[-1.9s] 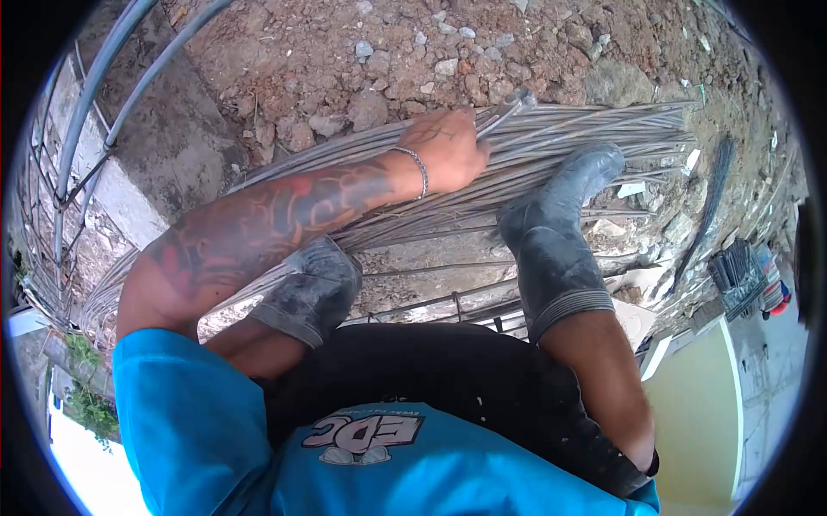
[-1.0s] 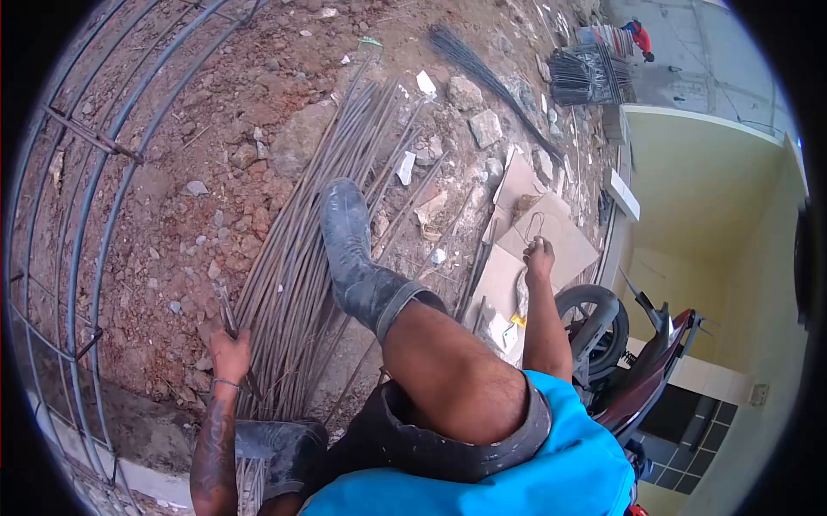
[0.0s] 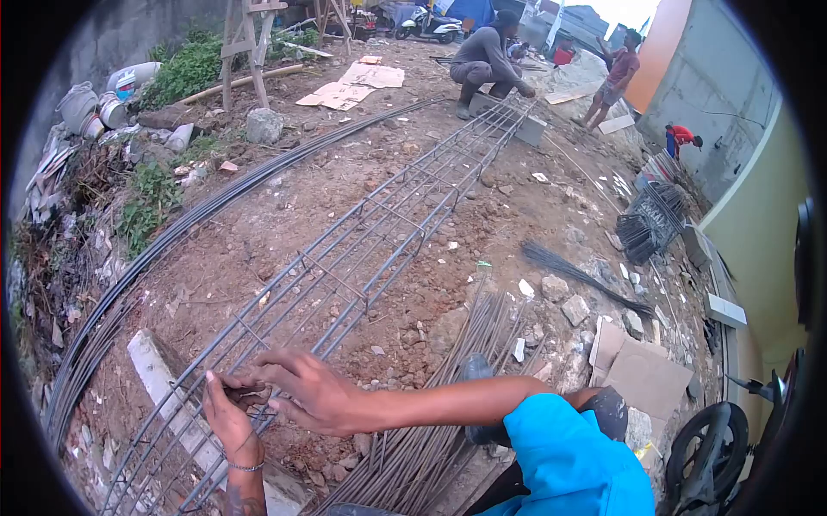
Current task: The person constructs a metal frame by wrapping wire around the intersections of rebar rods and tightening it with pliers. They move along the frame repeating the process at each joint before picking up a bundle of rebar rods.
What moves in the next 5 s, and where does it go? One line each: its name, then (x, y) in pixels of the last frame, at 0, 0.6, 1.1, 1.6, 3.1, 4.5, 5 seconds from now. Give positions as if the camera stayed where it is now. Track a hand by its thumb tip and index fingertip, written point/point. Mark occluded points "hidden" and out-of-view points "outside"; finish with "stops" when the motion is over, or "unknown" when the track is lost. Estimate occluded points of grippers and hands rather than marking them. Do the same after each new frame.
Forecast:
piece of tie wire: (248, 378) (301, 414) (316, 403) (330, 393) (316, 398) (376, 307) (360, 291)
left hand: (205, 372)/(236, 386) (324, 450)/(294, 424) (343, 443)/(328, 439) (346, 444)/(334, 435) (322, 452)/(318, 450) (369, 305)/(355, 299) (359, 277)/(350, 275)
right hand: (273, 400)/(264, 376) (305, 403)/(297, 405) (312, 378)/(315, 379) (325, 368)/(320, 368) (320, 353)/(316, 349) (393, 309)/(391, 310) (367, 298)/(363, 300)

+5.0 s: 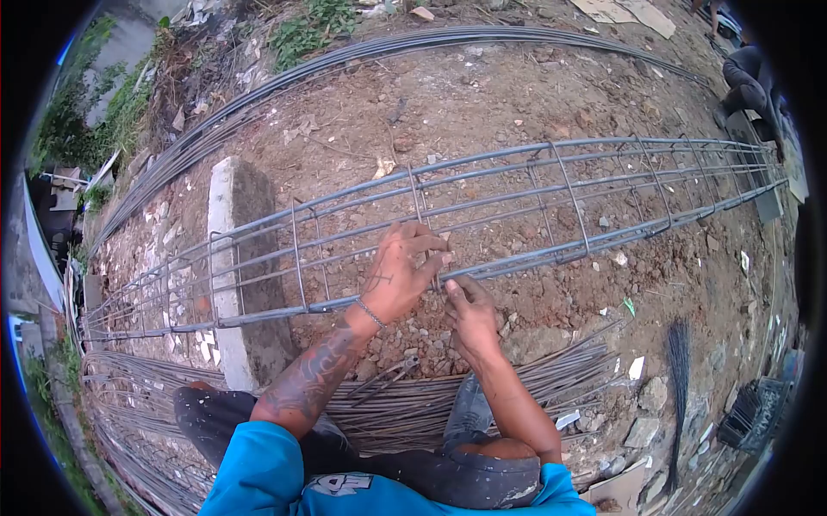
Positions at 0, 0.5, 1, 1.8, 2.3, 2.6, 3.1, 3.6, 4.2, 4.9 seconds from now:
piece of tie wire: (443, 273) (438, 281) (435, 291) (434, 290) (426, 290) (427, 286) (435, 284) (435, 290) (418, 289) (437, 282)
left hand: (447, 262)/(440, 249) (435, 270)/(429, 263) (425, 314)/(422, 308) (407, 310)/(408, 304) (406, 320)/(402, 306) (404, 286)/(403, 289) (427, 278)/(428, 279) (422, 296)/(423, 280) (419, 316)/(426, 288) (423, 287)/(427, 277)
right hand: (448, 283)/(445, 279) (445, 294)/(444, 284) (440, 296)/(445, 288) (450, 294)/(443, 291) (426, 295)/(444, 290) (430, 290)/(443, 286) (432, 294)/(446, 288) (441, 305)/(452, 293) (419, 298)/(411, 292) (467, 294)/(464, 288)

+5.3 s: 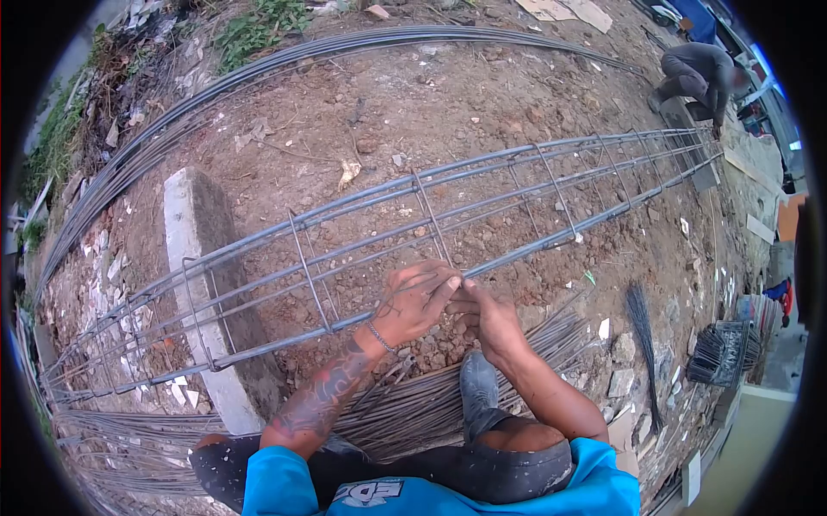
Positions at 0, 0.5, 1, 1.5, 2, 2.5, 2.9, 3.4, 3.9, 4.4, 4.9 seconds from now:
left hand: (456, 282)/(456, 277) (446, 275)/(451, 275) (446, 294)/(450, 285) (437, 312)/(450, 290) (437, 268)/(442, 258) (456, 304)/(449, 280) (451, 299)/(448, 283) (458, 298)/(452, 286) (450, 291)/(444, 285) (447, 299)/(447, 290) (444, 304)/(449, 293)
right hand: (469, 283)/(454, 297) (465, 280)/(453, 283) (464, 286)/(459, 292) (473, 279)/(452, 301) (456, 286)/(452, 303) (466, 295)/(466, 269) (467, 293)/(467, 273) (465, 295)/(463, 272) (463, 296)/(463, 273) (462, 304)/(454, 281) (477, 298)/(468, 284)

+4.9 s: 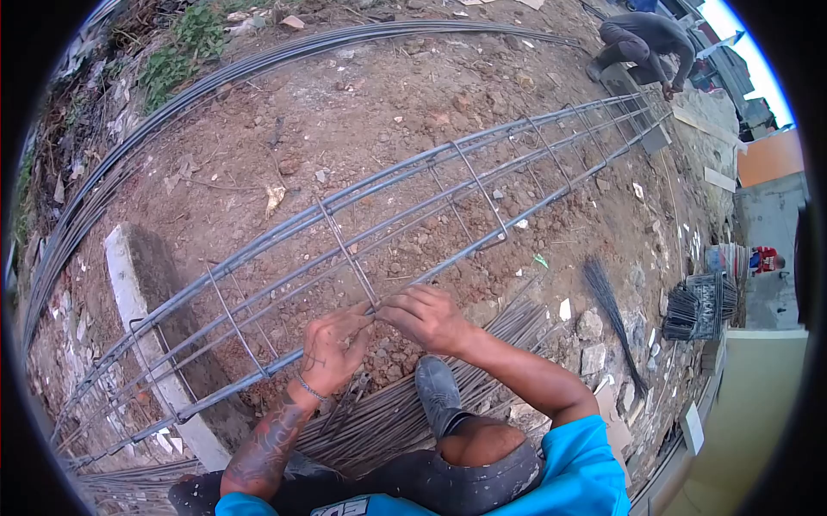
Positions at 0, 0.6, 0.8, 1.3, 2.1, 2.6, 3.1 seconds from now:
left hand: (366, 333)/(369, 321) (373, 337)/(372, 321) (375, 338)/(373, 323) (371, 339)/(372, 326) (371, 293)/(366, 296) (375, 295)/(375, 309) (375, 287)/(375, 302)
right hand: (400, 321)/(387, 309) (393, 321)/(374, 301) (390, 313)/(363, 283) (391, 320)/(379, 311) (403, 313)/(390, 311) (388, 458)/(388, 439) (335, 403)/(355, 404)

